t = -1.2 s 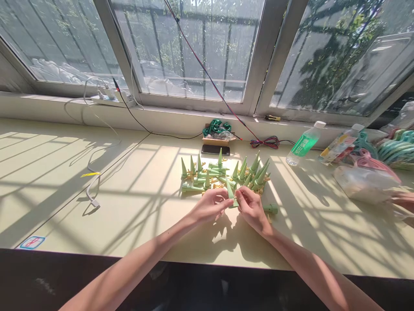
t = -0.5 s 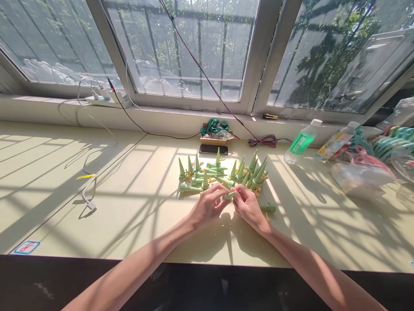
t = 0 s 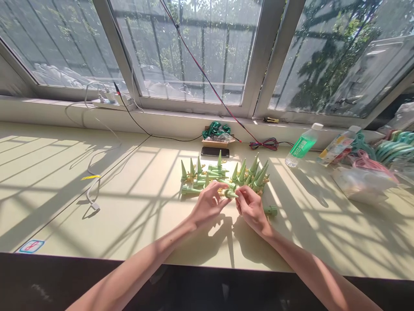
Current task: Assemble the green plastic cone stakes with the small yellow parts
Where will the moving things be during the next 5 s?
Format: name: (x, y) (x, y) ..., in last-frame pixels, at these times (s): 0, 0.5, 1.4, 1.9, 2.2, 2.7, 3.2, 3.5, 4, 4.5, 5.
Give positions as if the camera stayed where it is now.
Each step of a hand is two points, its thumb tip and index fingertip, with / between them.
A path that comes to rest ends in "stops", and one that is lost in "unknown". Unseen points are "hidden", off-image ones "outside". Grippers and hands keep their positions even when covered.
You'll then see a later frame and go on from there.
left hand: (232, 198)/(231, 190) (232, 196)/(227, 210) (232, 202)/(233, 194) (231, 198)/(231, 190) (231, 189)/(229, 203) (233, 199)/(228, 206) (236, 203)/(229, 208) (232, 204)/(227, 209) (233, 197)/(234, 198) (234, 197)/(233, 204) (234, 198)/(232, 206)
right hand: (236, 191)/(237, 199) (236, 196)/(237, 202) (238, 192)/(240, 202) (238, 191)/(240, 200) (239, 195)/(239, 201) (236, 197)/(238, 206) (235, 196)/(238, 205) (235, 196)/(238, 205) (231, 199)/(234, 201) (230, 202)/(234, 208) (230, 203)/(235, 209)

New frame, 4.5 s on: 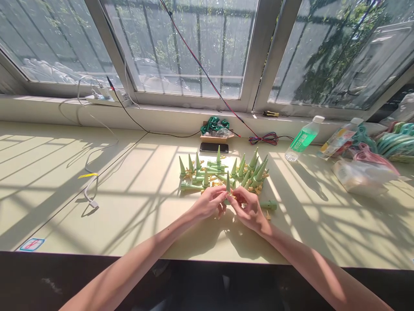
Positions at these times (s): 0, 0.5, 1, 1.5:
right hand: (229, 198)/(233, 203) (229, 198)/(234, 205) (237, 191)/(234, 191) (237, 192)/(234, 197)

